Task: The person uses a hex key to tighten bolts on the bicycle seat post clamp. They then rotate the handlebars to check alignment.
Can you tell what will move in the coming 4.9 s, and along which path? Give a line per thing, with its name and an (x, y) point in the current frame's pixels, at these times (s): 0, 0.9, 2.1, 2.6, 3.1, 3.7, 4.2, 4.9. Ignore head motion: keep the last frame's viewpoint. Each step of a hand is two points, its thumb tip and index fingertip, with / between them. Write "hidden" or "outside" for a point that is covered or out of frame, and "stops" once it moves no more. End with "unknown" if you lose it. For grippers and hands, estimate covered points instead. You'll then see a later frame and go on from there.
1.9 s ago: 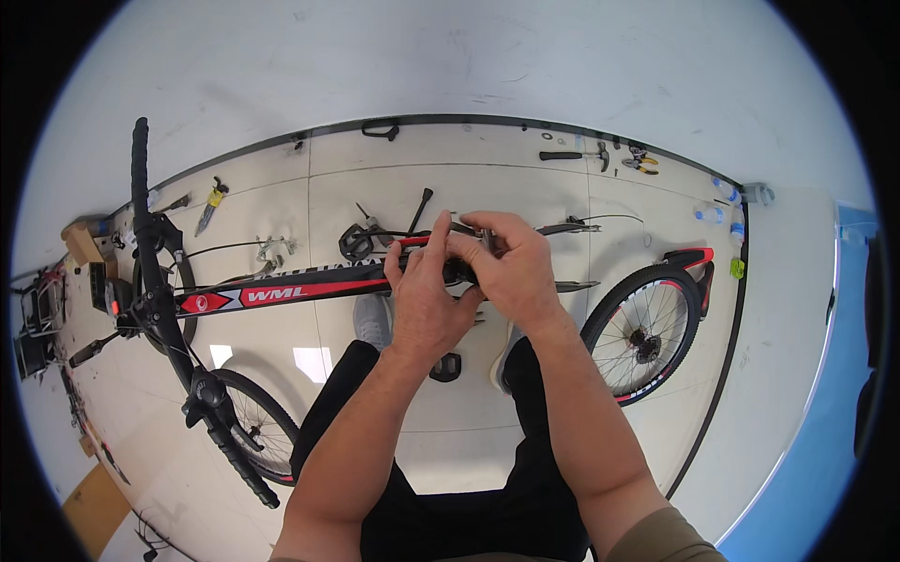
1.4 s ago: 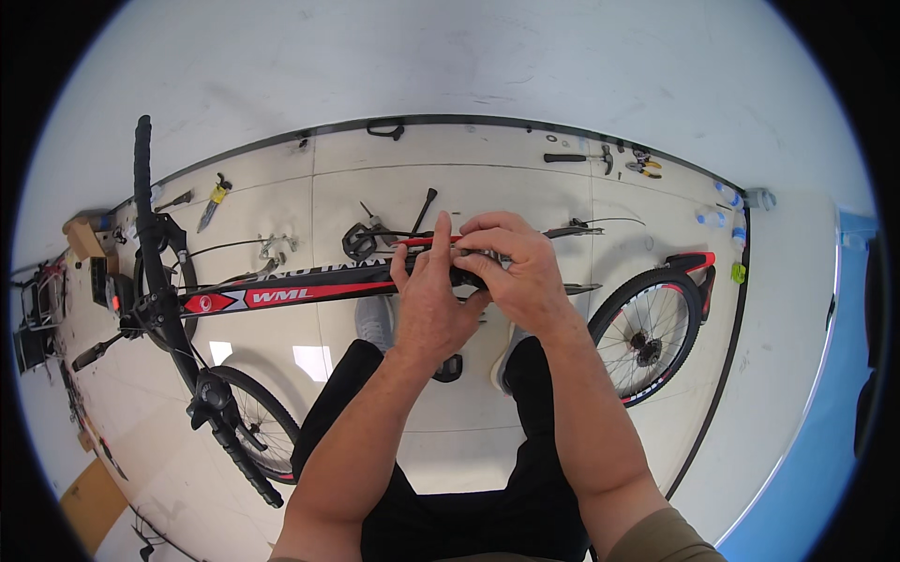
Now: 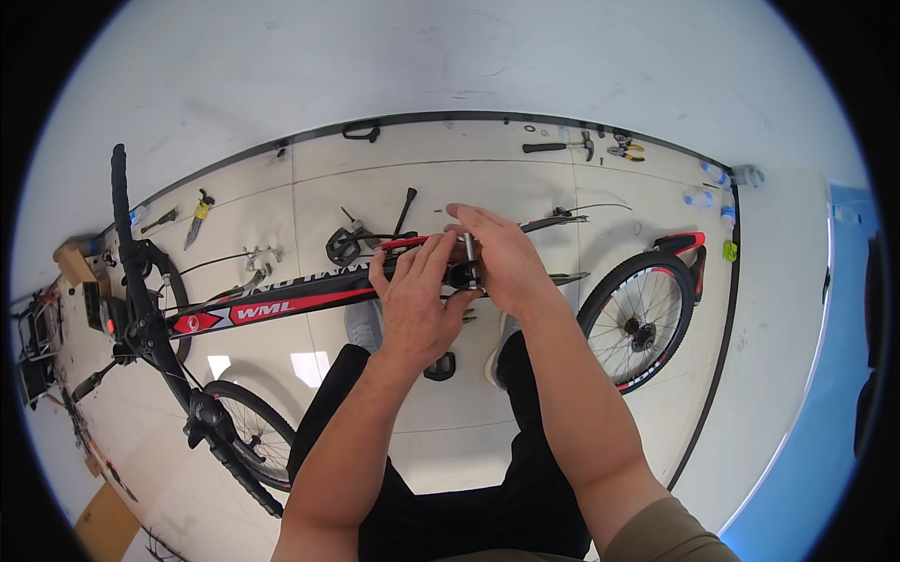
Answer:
black and red bicycle frame with handlebars: (321, 296) (319, 299) (323, 298) (322, 295) (320, 294) (340, 292) (322, 293) (329, 270)
silver hex key with black handle: (468, 246) (469, 247) (472, 241) (475, 242) (489, 236) (503, 232) (487, 238) (496, 228)
left hand: (470, 292)/(451, 232) (466, 298)/(442, 226) (468, 293)/(449, 225) (469, 288)/(454, 232) (464, 288)/(450, 229) (448, 287)/(442, 229) (466, 288)/(452, 230) (324, 449)/(279, 442)
right hand: (467, 209)/(448, 213) (475, 228)/(478, 223) (482, 225)/(481, 226) (480, 225)/(474, 235) (480, 224)/(478, 222) (470, 227)/(467, 227) (464, 236)/(475, 249) (474, 211)/(468, 227)

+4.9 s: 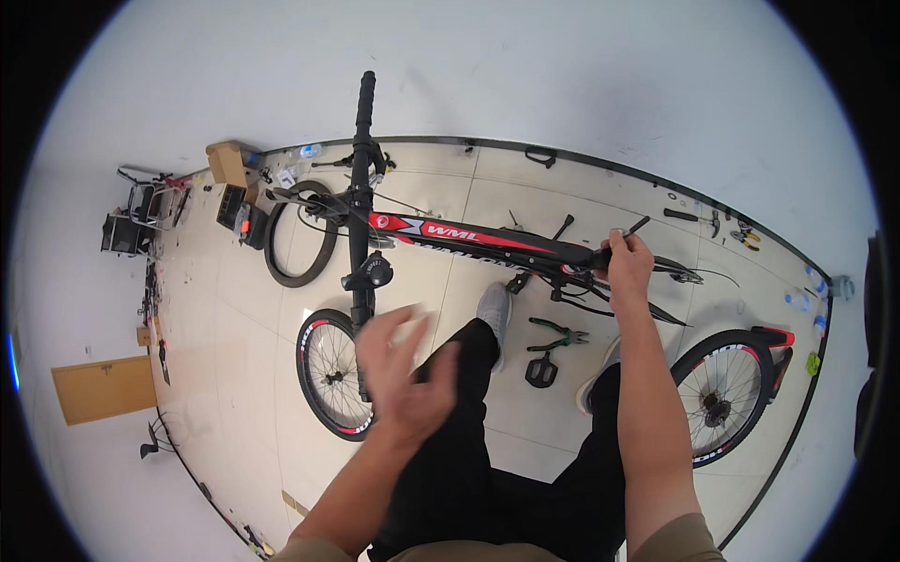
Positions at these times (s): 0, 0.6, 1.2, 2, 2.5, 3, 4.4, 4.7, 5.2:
black and red bicycle frame with handlebars: (492, 239) (480, 244) (476, 250) (472, 259) (482, 259) (476, 259) (463, 256) (465, 259) (493, 262)
silver hex key with black handle: (633, 230) (618, 245) stops
left hand: (450, 346)/(429, 309) (359, 349)/(354, 338) (378, 366)/(369, 342) (359, 266)/(342, 246) (370, 257)/(361, 249) (375, 252)/(366, 243) (343, 376)/(325, 343) (327, 377)/(313, 349) (347, 357)/(333, 334)
right hand: (615, 230)/(607, 242) (595, 253)/(626, 241) (529, 270)/(518, 273) (501, 244)/(495, 247) (508, 245)/(499, 248) (500, 246)/(490, 250) (491, 246)/(481, 268) (497, 249)/(486, 272) (536, 324)/(536, 330)

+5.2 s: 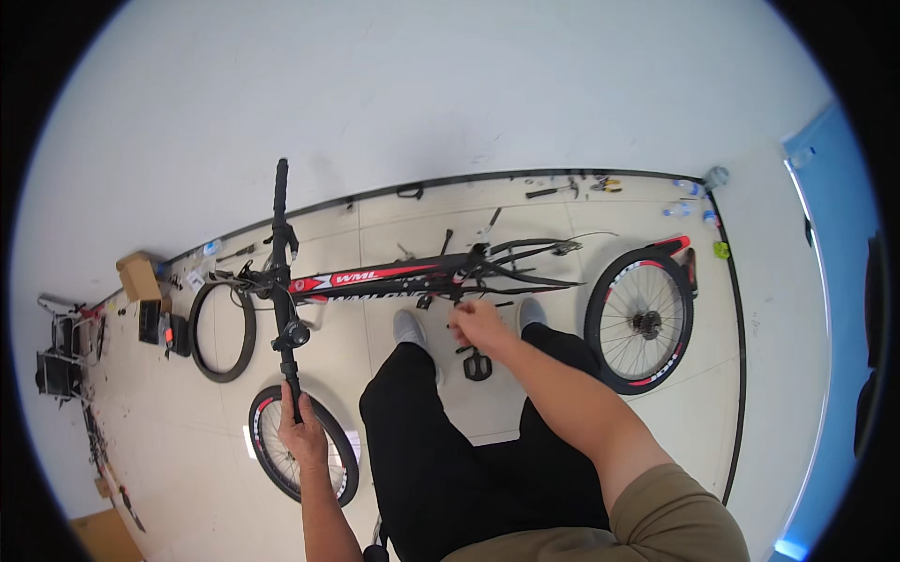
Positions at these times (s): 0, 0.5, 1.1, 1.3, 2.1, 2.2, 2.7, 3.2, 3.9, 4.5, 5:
black and red bicycle frame with handlebars: (397, 274) (389, 270) (389, 268) (381, 269) (389, 269) (388, 269) (377, 274) (380, 276) stops
left hand: (304, 398)/(285, 382) (296, 378)/(278, 363) (294, 377)/(265, 349) (290, 378)/(261, 350) (295, 363)/(277, 356) (297, 364)/(279, 362) (296, 378)/(279, 367) (301, 380)/(286, 366) (299, 377)/(285, 360) (297, 375)/(275, 359) (295, 373)/(273, 359)
right hand: (449, 311)/(452, 318) (586, 365)/(582, 388) (629, 420)/(622, 418) (646, 409)/(640, 408) (662, 394)/(655, 390) (659, 396)/(652, 391) (656, 399)/(649, 392) (660, 396)/(652, 389) (669, 394)/(661, 395) (667, 393)/(654, 395) (666, 393)/(653, 395)

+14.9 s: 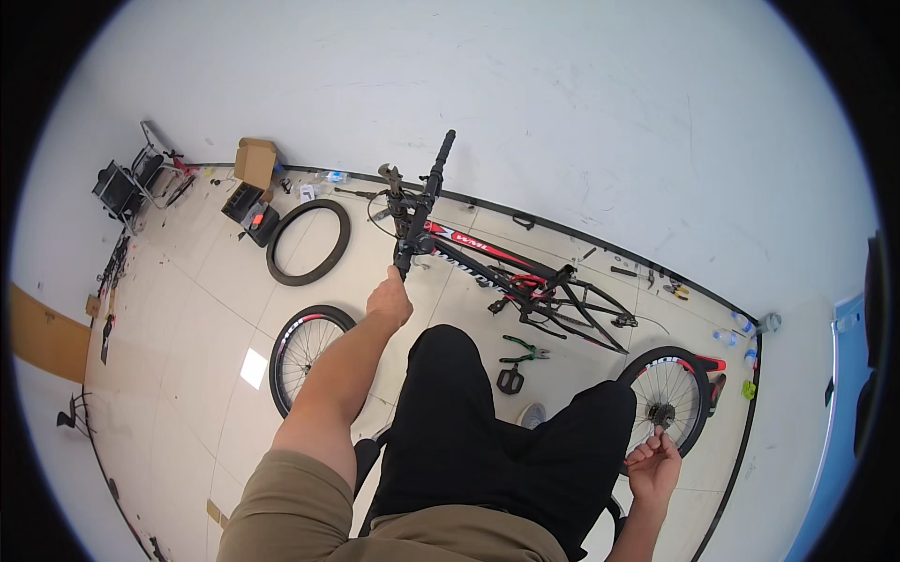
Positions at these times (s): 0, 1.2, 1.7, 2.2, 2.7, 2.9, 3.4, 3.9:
left hand: (398, 298)/(393, 280) (402, 296)/(394, 276) (404, 294)/(394, 274) (404, 294)/(393, 274) (406, 295)/(399, 275) (400, 297)/(393, 278) (403, 297)/(387, 279) (404, 305)/(396, 303)
right hand: (666, 432)/(661, 428) (642, 412)/(635, 408) (666, 436)/(661, 430) (669, 436)/(665, 431) (672, 436)/(669, 431) (668, 425)/(664, 421) stops

